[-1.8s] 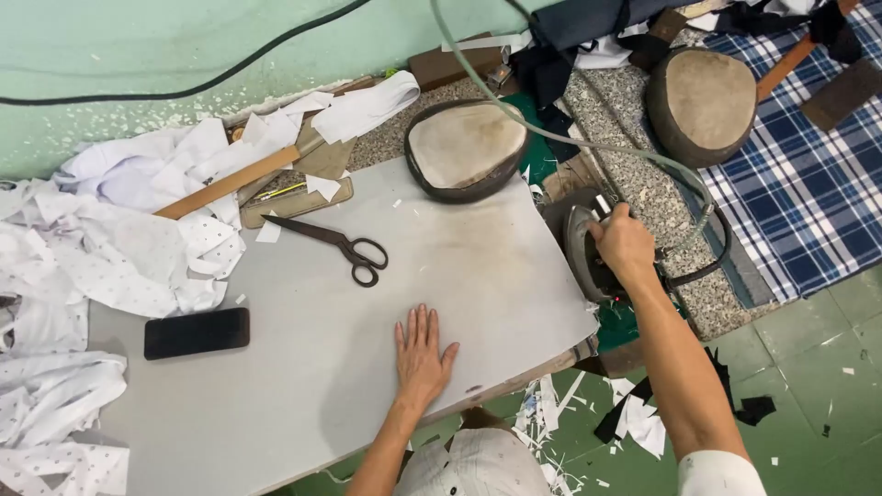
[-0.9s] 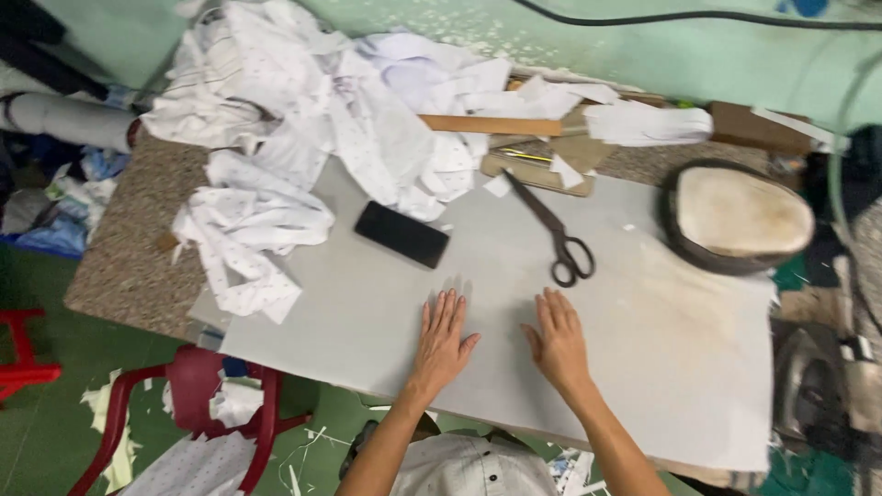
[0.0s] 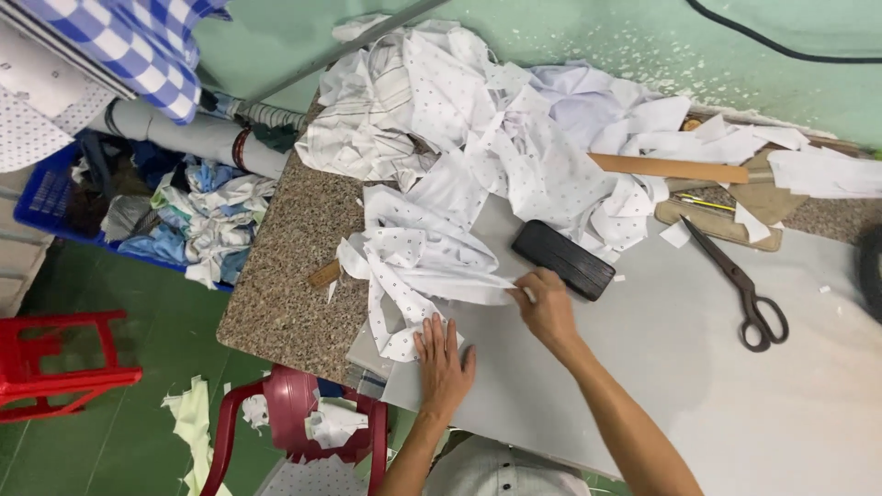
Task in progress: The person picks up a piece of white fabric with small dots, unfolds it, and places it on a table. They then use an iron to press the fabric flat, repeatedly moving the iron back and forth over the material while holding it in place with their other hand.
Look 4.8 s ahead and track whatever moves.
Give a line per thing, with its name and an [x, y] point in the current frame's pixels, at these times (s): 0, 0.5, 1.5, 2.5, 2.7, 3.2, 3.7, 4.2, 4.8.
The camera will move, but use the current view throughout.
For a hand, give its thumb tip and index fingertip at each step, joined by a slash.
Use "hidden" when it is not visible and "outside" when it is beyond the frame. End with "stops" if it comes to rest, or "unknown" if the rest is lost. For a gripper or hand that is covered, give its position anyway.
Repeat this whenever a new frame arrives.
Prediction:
curved white dotted fabric scrap: hidden hidden hidden [624, 326] [624, 326] [666, 358] [764, 345] [770, 377] [855, 376]
white dotted fabric scrap: [462, 282] [781, 377] [785, 390] [517, 378] [506, 353] [551, 197] [565, 189] stops
white dotted fabric scrap: hidden [421, 314] [421, 314] [421, 314] [421, 314] [421, 314] [416, 307] [478, 207] [478, 207]
left hand: [472, 347]/[451, 320] [484, 332]/[463, 305] [798, 410]/[780, 412] [494, 378]/[494, 369] [510, 343]/[506, 332] [579, 301]/[564, 249] [446, 289]/[450, 275] [598, 279]/[580, 248] [693, 369]/[709, 356]
right hand: [510, 288]/[517, 286] [864, 440]/[872, 446] outside [873, 415]/[860, 423] [857, 464]/outside [691, 383]/[702, 358] [835, 370]/[816, 382] [811, 392]/[796, 411] outside

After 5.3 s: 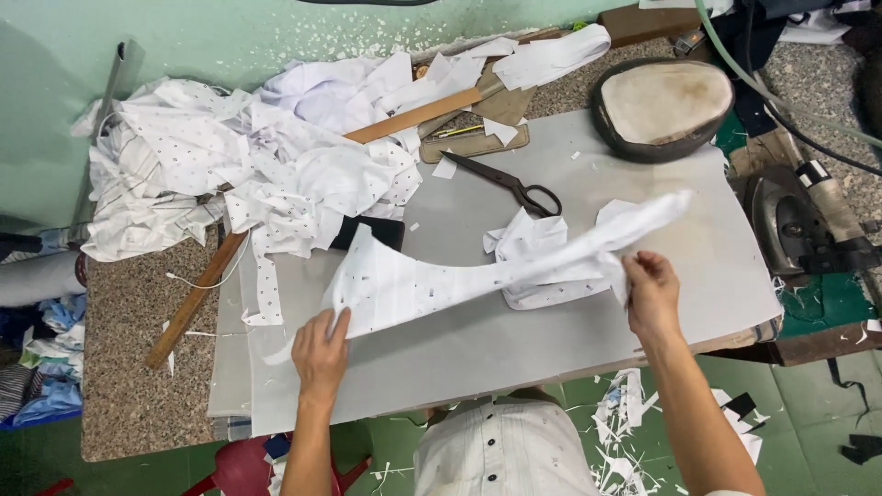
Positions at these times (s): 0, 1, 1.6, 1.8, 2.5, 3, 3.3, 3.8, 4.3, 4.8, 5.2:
long white dotted fabric panel with pointed flap: [558, 289] [558, 289] [459, 337] [518, 336] [562, 289] [571, 294] [572, 294] [507, 340] [471, 222] [471, 297] [472, 298]
curved white dotted fabric scrap: [462, 280] [406, 290] [178, 314] stops
small white fabric scrap: [528, 241] [528, 241] [528, 241] [528, 241] [510, 239] [324, 292] [249, 257] stops
left hand: [328, 324]/[345, 310] [339, 303]/[331, 308] [450, 338]/[443, 297] [442, 329]/[452, 315] [447, 339]/[448, 329] [304, 292]/[301, 288] [344, 287]/[297, 276] [445, 288]/[460, 290] [335, 260]/[343, 256] [361, 358]/[372, 356] [382, 289]/[361, 264]
right hand: [629, 258]/[640, 256] [432, 378]/[416, 367] [472, 365]/[460, 370] [560, 330]/[545, 313] [533, 232]/[535, 223] [503, 296]/[496, 296] [523, 289]/[524, 283] [538, 364]/[534, 341] [609, 228]/[608, 219] [634, 304]/[620, 300] [538, 289]/[527, 279]

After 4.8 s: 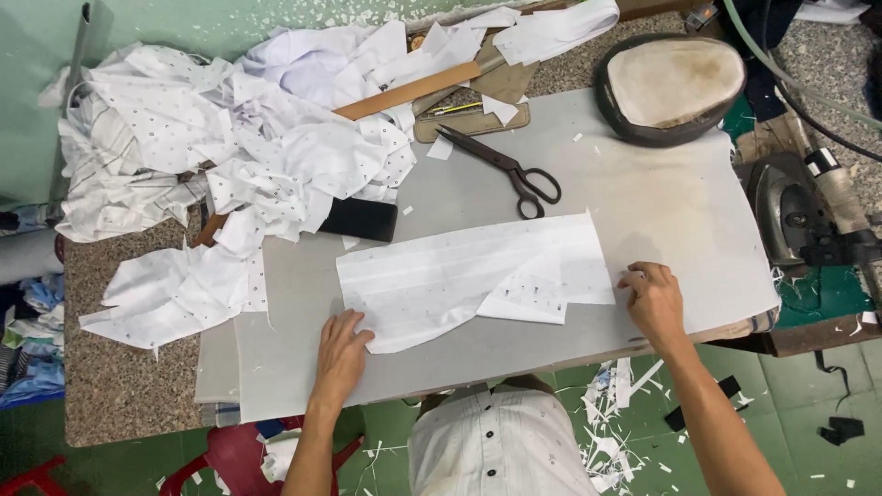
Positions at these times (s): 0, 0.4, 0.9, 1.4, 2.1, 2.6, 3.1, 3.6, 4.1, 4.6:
steam iron: [799, 209] [799, 209] [799, 209] [799, 209] [799, 209] [799, 209] [799, 209] [800, 215] [799, 221] [526, 290]
long white dotted fabric panel with pointed flap: [471, 280] [473, 281] [513, 286] [488, 274] [475, 296] [473, 301] [459, 298] stops
left hand: [359, 340]/[369, 339] [380, 270]/[359, 244] [483, 343]/[472, 309] [394, 275]/[398, 265] [338, 351]/[358, 332] [422, 327]/[409, 298] [428, 307]/[399, 278] [739, 311]/[717, 273] [622, 276]/[589, 246] [385, 311]/[354, 293]
right hand: [638, 289]/[624, 285] [541, 273]/[531, 263] [470, 341]/[468, 341] [599, 234]/[584, 230] [628, 316]/[609, 300] [524, 314]/[524, 288] [753, 264]/[778, 249] [843, 225]/[859, 224] [808, 187]/[830, 198] [490, 279]/[518, 272]

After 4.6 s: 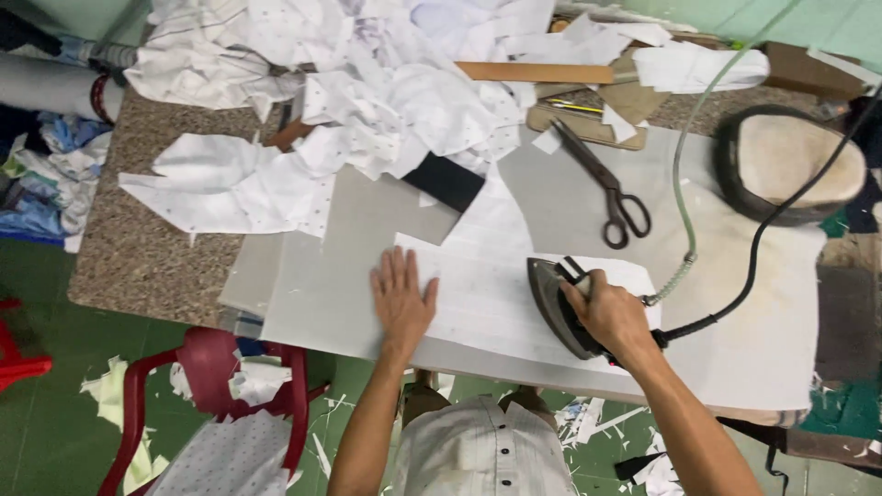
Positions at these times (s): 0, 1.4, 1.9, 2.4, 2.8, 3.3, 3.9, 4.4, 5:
steam iron: [576, 309] [614, 311] [614, 309] [677, 313] [711, 291] [720, 295] stops
black smartphone: [444, 182] [444, 182] [426, 177] [331, 211] stops
plain white fabric strip: hidden hidden hidden hidden hidden hidden [570, 45] [651, 5] [580, 252]
left hand: [437, 280]/[410, 251] [456, 282]/[442, 245] [432, 204]/[433, 173] [383, 238]/[353, 207] [469, 269]/[456, 233] [459, 212]/[445, 185] [453, 183]/[439, 153] [456, 191]/[440, 158] [465, 213]/[482, 201]
right hand: [564, 288]/[589, 290] [627, 279]/[648, 296] [634, 275]/[651, 295] [711, 277]/[726, 296] [741, 303]/[779, 278] [613, 197]/[625, 177] [587, 51]/[624, 32] outside [677, 286]/[678, 284]

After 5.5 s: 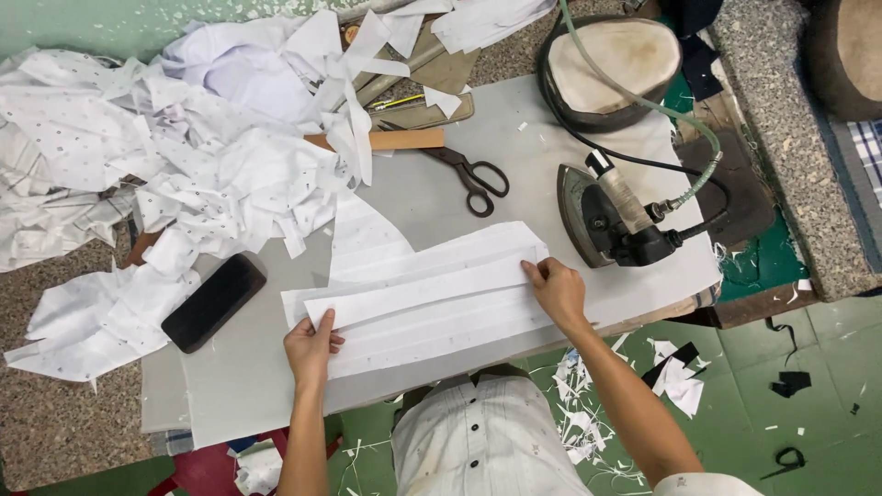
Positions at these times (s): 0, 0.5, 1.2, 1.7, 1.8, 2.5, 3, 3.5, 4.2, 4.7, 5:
steam iron: [606, 216] [606, 216] [606, 216] [606, 216] [606, 216] [606, 216] [606, 216] [606, 216] [607, 238] stops
left hand: [332, 315]/[333, 324] [381, 339]/[355, 314] [385, 335]/[359, 315] [397, 335]/[369, 312] [396, 334]/[370, 312] [393, 335]/[366, 315] [396, 335]/[367, 312] [403, 339]/[374, 314] [512, 313]/[493, 280] [511, 314]/[493, 281] [440, 324]/[413, 299]
right hand: [525, 263]/[538, 272] [506, 300]/[517, 269] [508, 294]/[515, 270] [515, 293]/[521, 273] [516, 293]/[520, 273] [516, 292]/[521, 273] [517, 293]/[521, 274] [552, 280]/[552, 264] [615, 228]/[635, 201] [603, 281]/[618, 255] [506, 304]/[511, 274]

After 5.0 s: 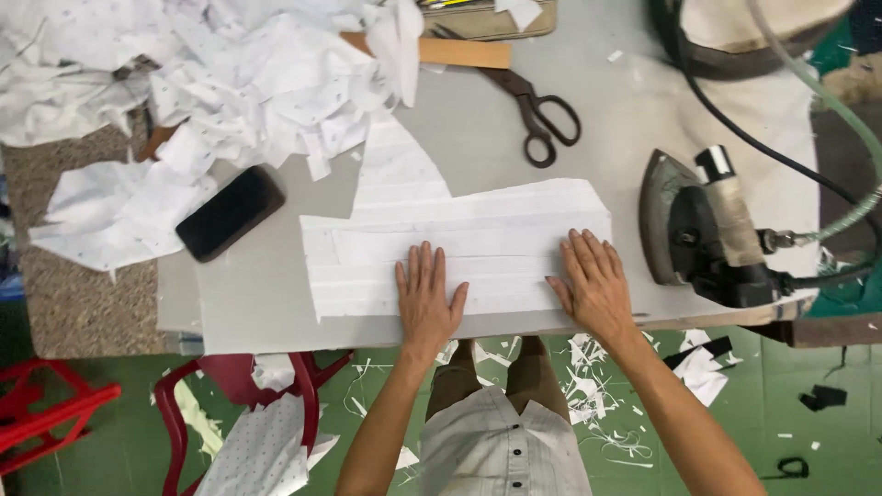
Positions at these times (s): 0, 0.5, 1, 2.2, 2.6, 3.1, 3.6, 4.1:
left hand: [467, 283]/[442, 249] [431, 283]/[404, 252] [431, 281]/[405, 249] [430, 282]/[402, 251] [432, 282]/[405, 251] [526, 296]/[509, 255] [550, 282]/[536, 240] [551, 280]/[538, 239]
right hand: [547, 275]/[561, 243] [546, 270]/[557, 242] [549, 270]/[556, 242] [550, 270]/[556, 242] [546, 268]/[552, 240] [686, 267]/[739, 243] [688, 273]/[741, 238] [678, 203]/[709, 180]

